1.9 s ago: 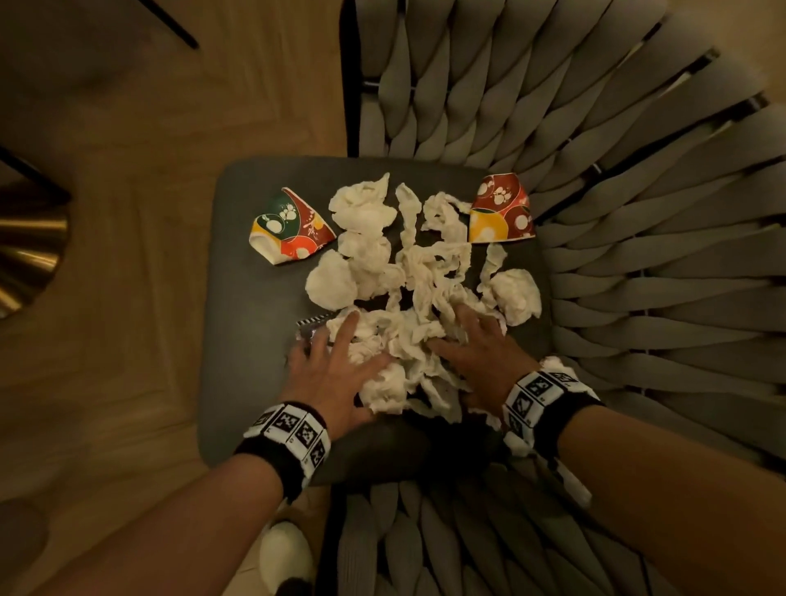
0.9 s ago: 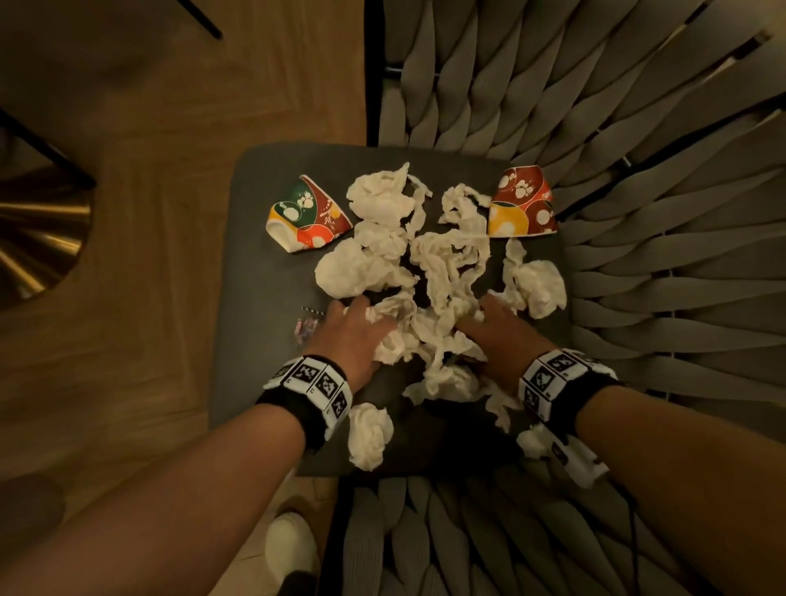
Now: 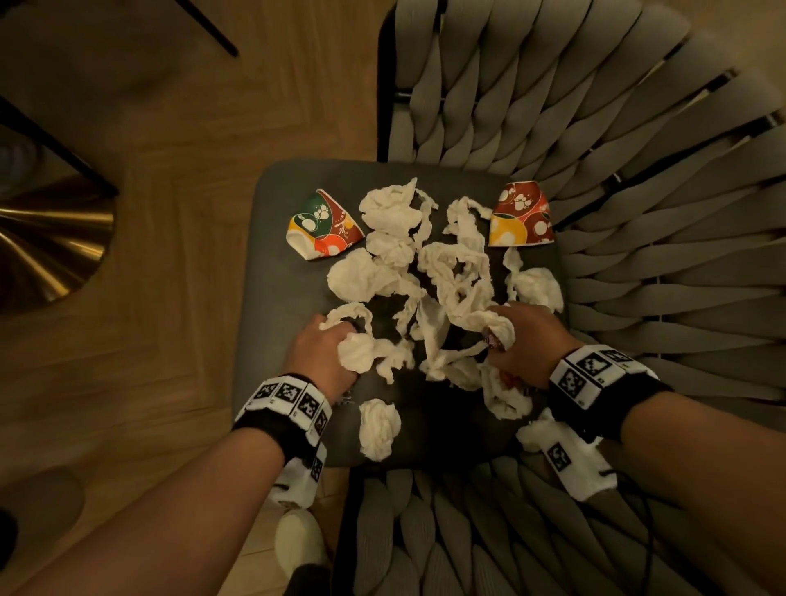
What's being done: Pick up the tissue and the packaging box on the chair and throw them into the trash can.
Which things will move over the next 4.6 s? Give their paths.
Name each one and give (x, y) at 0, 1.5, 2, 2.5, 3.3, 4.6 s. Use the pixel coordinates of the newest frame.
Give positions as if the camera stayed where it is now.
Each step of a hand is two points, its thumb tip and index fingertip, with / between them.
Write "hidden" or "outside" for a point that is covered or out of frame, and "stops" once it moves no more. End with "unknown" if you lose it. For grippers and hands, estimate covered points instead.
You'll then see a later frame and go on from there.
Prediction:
crumpled tissues with clear wrapper: (354, 347) hidden hidden outside outside hidden
tissue strips with striped and orange wrappers: (494, 350) hidden hidden hidden hidden outside

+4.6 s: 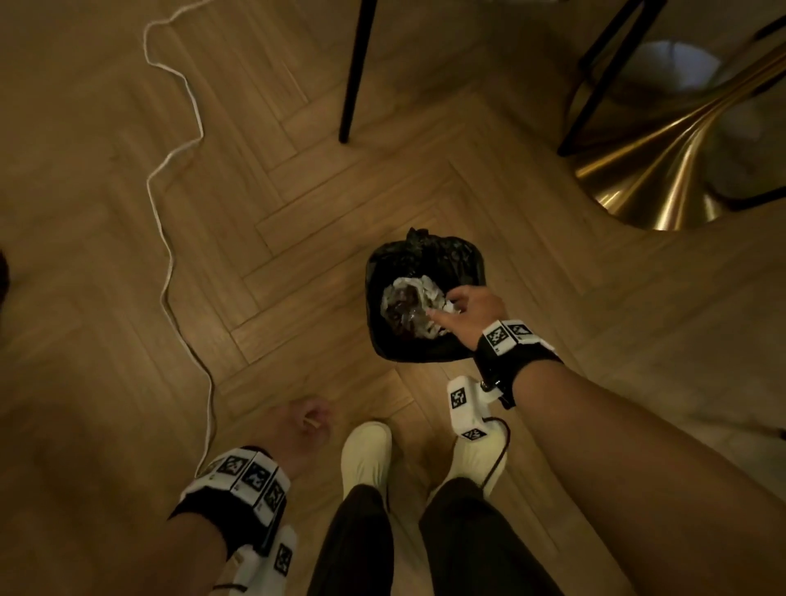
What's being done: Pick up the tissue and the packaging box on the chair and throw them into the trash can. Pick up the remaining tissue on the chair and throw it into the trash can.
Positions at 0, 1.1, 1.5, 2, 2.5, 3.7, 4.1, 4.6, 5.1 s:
tissue strips with striped and orange wrappers: (415, 307) (433, 311) stops
right hand: (426, 314)/(444, 299) outside unknown

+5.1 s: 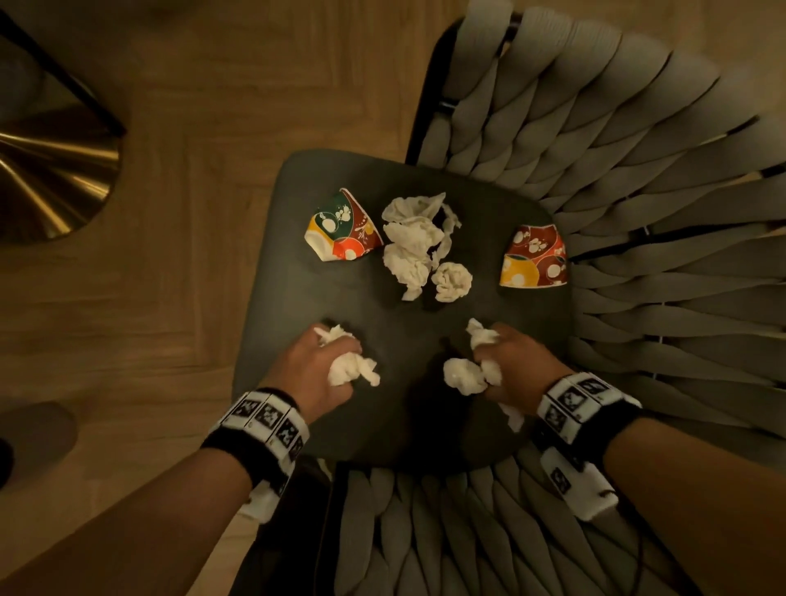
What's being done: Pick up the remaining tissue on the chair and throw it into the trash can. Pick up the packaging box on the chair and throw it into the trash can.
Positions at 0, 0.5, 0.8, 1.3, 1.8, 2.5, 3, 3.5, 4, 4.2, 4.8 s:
green and red flattened paper cup: (341, 229) (341, 229) (341, 229) (341, 229) (341, 229) (341, 229) (341, 229) (341, 229) (350, 227) (346, 245) (410, 282)
red and yellow flattened paper cup: (534, 258) (534, 258) (534, 258) (534, 258) (534, 258) (534, 258) (534, 258) (534, 258) (528, 256) (519, 262) (449, 314)
wad of crumpled white tissues: (346, 360) (141, 474) outside outside outside outside outside hidden hidden hidden hidden
bunch of white tissue balls: (476, 369) (397, 365) (9, 463) outside outside outside hidden hidden hidden hidden hidden
clump of crumpled white tissues: (414, 241) (414, 241) (414, 241) (414, 241) (414, 241) (414, 241) (414, 241) (414, 241) (414, 241) (414, 241) (433, 251)
left hand: (345, 388)/(357, 351) (121, 551)/(90, 502) outside outside outside outside outside (78, 405)/(92, 403) (358, 251)/(326, 207) (356, 260)/(338, 236) (409, 296)/(420, 281)
right hand: (478, 392)/(473, 368) (383, 421)/(369, 366) outside outside outside outside outside (433, 383)/(422, 398) (527, 250)/(549, 241) (515, 255)/(536, 240) (454, 322)/(463, 319)

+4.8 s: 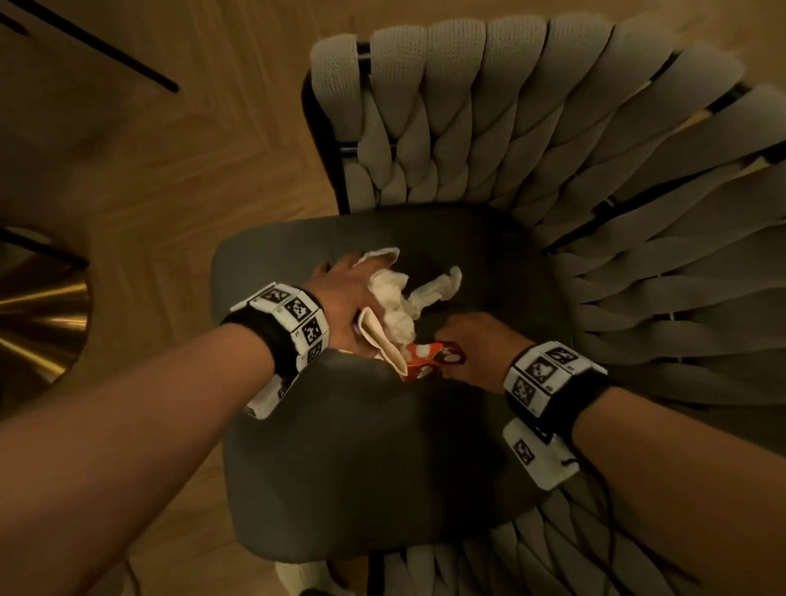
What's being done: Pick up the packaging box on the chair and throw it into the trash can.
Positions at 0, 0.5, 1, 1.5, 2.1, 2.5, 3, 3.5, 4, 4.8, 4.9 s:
green and red flattened paper cup: (376, 340) (343, 362) (237, 448) outside outside outside outside outside outside hidden hidden
red and yellow flattened paper cup: (430, 359) (445, 317) (452, 350) (96, 529) outside outside outside outside outside stops
clump of crumpled white tissues: (391, 299) (376, 337) (277, 382) outside outside outside outside outside stops
left hand: (377, 359)/(386, 335) (358, 369)/(362, 345) (255, 454)/(231, 404) outside unknown
right hand: (436, 370)/(444, 363) (467, 335)/(421, 287) (436, 367)/(443, 337) outside/(23, 537) unknown

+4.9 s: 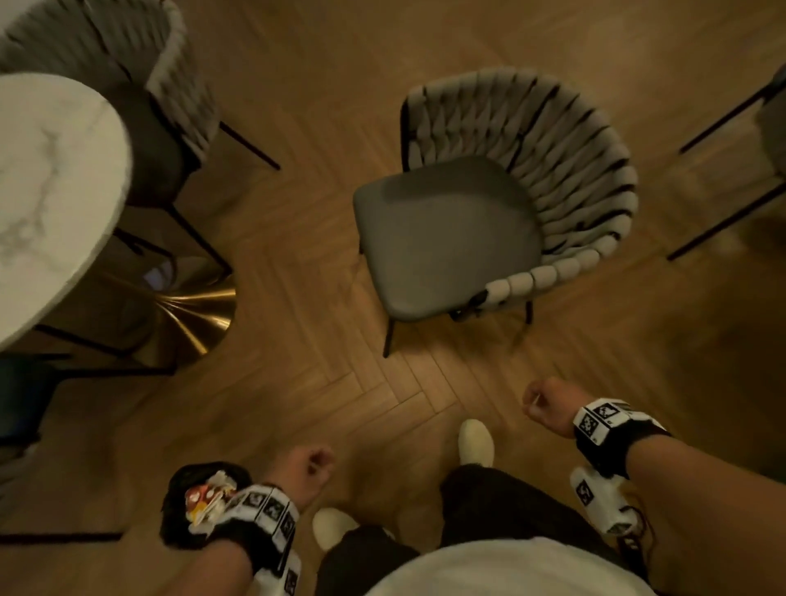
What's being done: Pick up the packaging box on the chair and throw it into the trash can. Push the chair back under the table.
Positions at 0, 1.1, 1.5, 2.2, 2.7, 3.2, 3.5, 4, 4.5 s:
gray woven chair: (494, 209) (494, 209) (465, 229) (442, 273) (407, 292) (349, 306) (308, 301) (246, 304) (235, 303)
left hand: (333, 470)/(339, 462) (602, 213)/(603, 210) (645, 158)/(611, 201) (616, 246)/(580, 278) (556, 292)/(515, 327) (462, 311)/(434, 344) (387, 312)/(369, 347) (283, 329)/(271, 364) (262, 333)/(248, 360)
right hand: (526, 410)/(525, 409) (623, 151)/(610, 153) (633, 139)/(584, 156) (611, 204)/(574, 200) (556, 254)/(534, 239) (467, 267)/(459, 249) (399, 271)/(398, 256) (298, 284)/(307, 267) (278, 293)/(280, 279)

